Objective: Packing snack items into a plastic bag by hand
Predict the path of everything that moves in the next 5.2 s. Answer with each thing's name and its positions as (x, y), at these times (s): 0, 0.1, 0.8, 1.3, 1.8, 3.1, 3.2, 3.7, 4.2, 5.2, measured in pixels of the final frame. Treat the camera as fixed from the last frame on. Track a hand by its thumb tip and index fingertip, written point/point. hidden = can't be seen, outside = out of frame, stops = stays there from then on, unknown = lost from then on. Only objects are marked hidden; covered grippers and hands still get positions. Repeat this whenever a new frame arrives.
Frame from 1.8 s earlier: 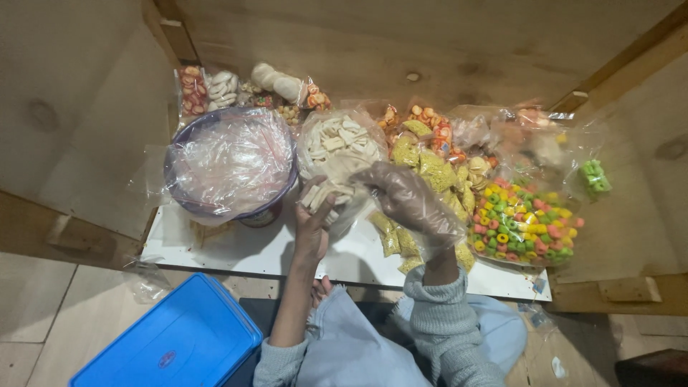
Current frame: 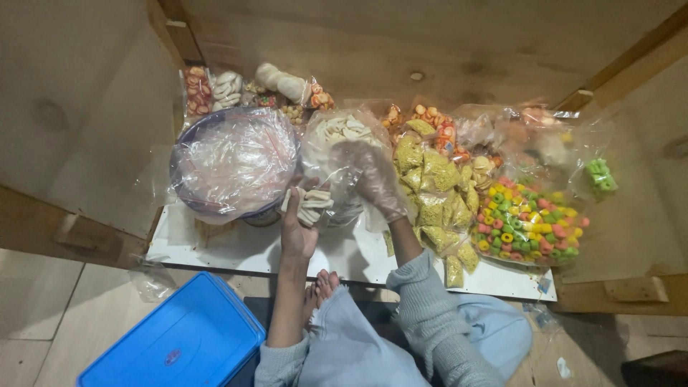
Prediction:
small clear bag of white snack sticks: (312, 201) (314, 201) (331, 181) (322, 178) (303, 179) (320, 178) (320, 179) (320, 178) (318, 189) (302, 192)
left hand: (291, 190)/(299, 176) (293, 191)/(301, 177) (329, 201)/(311, 177) (306, 188)/(297, 174) (281, 185)/(280, 177) (293, 186)/(297, 177) (294, 185)/(297, 177) (300, 186)/(299, 174) (322, 196)/(304, 179) (286, 190)/(291, 173)
right hand: (338, 165)/(338, 147) (350, 148)/(346, 136) (372, 158)/(375, 156) (364, 155)/(363, 157) (372, 128)/(369, 126) (339, 167)/(348, 151) (347, 170)/(360, 152) (355, 166)/(355, 159) (347, 168)/(344, 164) (352, 157)/(342, 144)

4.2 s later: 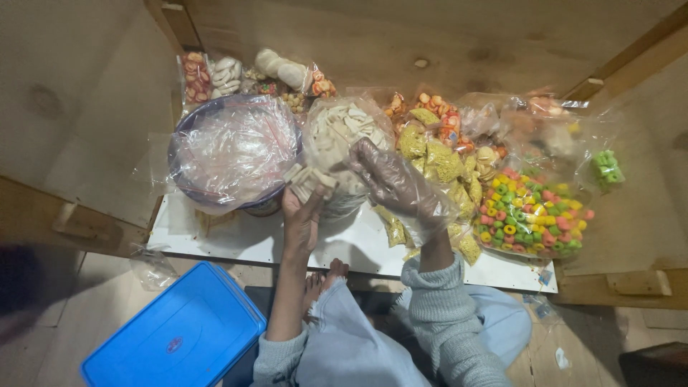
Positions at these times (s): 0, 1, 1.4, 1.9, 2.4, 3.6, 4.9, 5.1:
small clear bag of white snack sticks: (317, 181) (301, 184) (307, 186) (320, 184) (316, 184) (320, 179) (309, 203) (309, 198)
left hand: (321, 187)/(303, 170) (285, 182)/(290, 165) (280, 183)/(290, 164) (299, 186)/(301, 170) (320, 187)/(310, 165) (321, 190)/(305, 172) (338, 209)/(290, 173) (336, 200)/(286, 169)
right hand: (347, 160)/(343, 156) (351, 148)/(342, 134) (359, 146)/(362, 137) (345, 161)/(356, 155) (357, 179)/(354, 165) (375, 156)/(366, 159) (327, 200)/(336, 192) (359, 153)/(366, 146)

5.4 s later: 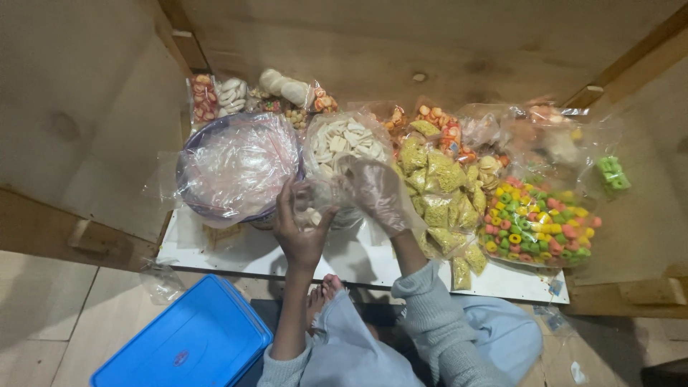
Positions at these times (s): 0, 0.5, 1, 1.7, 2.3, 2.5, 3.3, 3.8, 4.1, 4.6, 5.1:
small clear bag of white snack sticks: (312, 205) (314, 204) (321, 205) (332, 204) (343, 200) (347, 201) (322, 211) (314, 210) (314, 210) (321, 210) (331, 211)
left hand: (340, 208)/(292, 178) (338, 204)/(297, 176) (341, 202)/(307, 176) (352, 221)/(342, 208) (352, 229)/(338, 195) (349, 233)/(336, 196) (352, 218)/(316, 179) (340, 210)/(303, 178) (340, 209)/(305, 181) (343, 212)/(314, 181) (343, 232)/(310, 182)
right hand: (356, 154)/(364, 148) (352, 156)/(352, 143) (334, 187)/(339, 175) (354, 181)/(349, 181) (369, 167)/(364, 168) (379, 164)/(373, 163) (336, 201)/(338, 196) (350, 165)/(347, 150) (345, 160)/(346, 151) (329, 191)/(333, 181) (340, 192)/(340, 191)

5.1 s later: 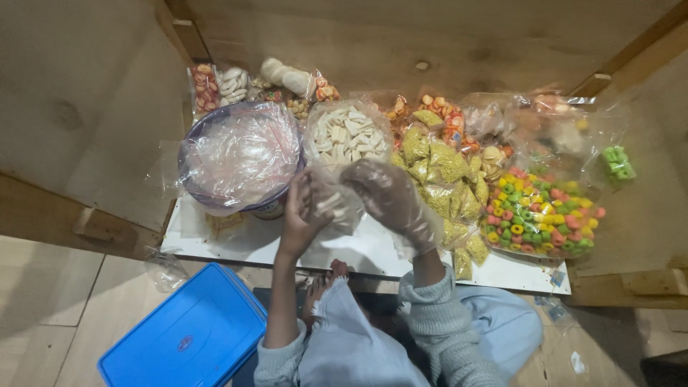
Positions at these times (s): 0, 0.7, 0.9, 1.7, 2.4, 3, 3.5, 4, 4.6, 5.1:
small clear bag of white snack sticks: (333, 200) (338, 197) (338, 201) (304, 199) (316, 204) (325, 200) (327, 196) (335, 199) (320, 204) (322, 176)
left hand: (344, 220)/(312, 171) (334, 213)/(326, 185) (333, 216)/(329, 188) (315, 196)/(289, 168) (314, 193)/(303, 165) (326, 198)/(313, 168) (332, 202)/(315, 170) (343, 205)/(321, 169) (337, 211)/(310, 179) (321, 211)/(301, 184)
right hand: (342, 180)/(341, 180) (366, 168)/(355, 169) (362, 167)/(352, 170) (362, 163)/(374, 151) (360, 143)/(360, 128) (337, 160)/(341, 151) (349, 184)/(352, 168) (347, 189)/(348, 190) (342, 197)/(338, 191) (339, 139)/(329, 117)

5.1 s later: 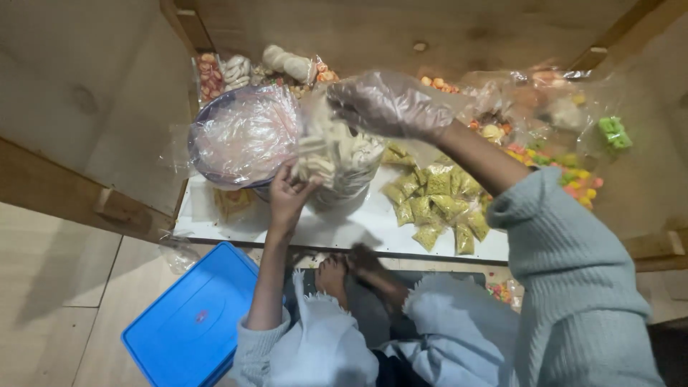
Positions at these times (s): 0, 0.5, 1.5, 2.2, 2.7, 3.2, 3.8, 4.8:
small clear bag of white snack sticks: (320, 148) (313, 129) (318, 122) (292, 123) (314, 128) (329, 121) (323, 127) (311, 129)
left hand: (320, 183)/(300, 159) (303, 152)/(291, 141) (329, 166)/(267, 93) (311, 134)/(275, 97) (326, 144)/(295, 118) (327, 138)/(310, 110) (303, 151)/(286, 125) (308, 147)/(303, 134)
right hand: (335, 110)/(325, 89) (355, 117)/(348, 97) (341, 119)/(362, 90) (344, 113)/(358, 87) (360, 105)/(362, 96) (352, 100)/(350, 94) (363, 114)/(362, 104) (346, 94)/(350, 91)

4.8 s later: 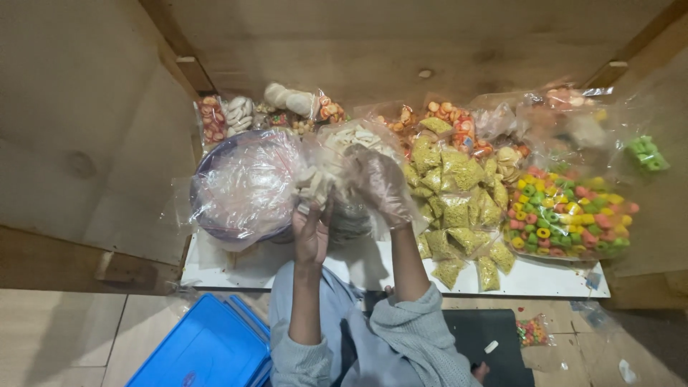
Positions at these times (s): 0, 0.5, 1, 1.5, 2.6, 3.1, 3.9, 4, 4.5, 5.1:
small clear bag of white snack sticks: (318, 180) (324, 188) (320, 202) (319, 210) (310, 216) (315, 215) (320, 210) (319, 210) (316, 212) (318, 217)
left hand: (316, 200)/(309, 185) (320, 209)/(317, 194) (318, 222)/(318, 203) (324, 225)/(323, 208) (310, 225)/(312, 211) (306, 227)/(310, 205) (320, 229)/(318, 218) (321, 226)/(318, 215) (323, 224)/(316, 207) (323, 226)/(314, 208)
right hand: (353, 144)/(357, 139) (359, 148)/(372, 141) (403, 158)/(381, 160) (390, 179)/(375, 179) (348, 169)/(341, 159) (340, 170)/(344, 164) (337, 194)/(340, 171) (339, 198)/(343, 169) (342, 185)/(347, 164) (408, 206)/(413, 195)

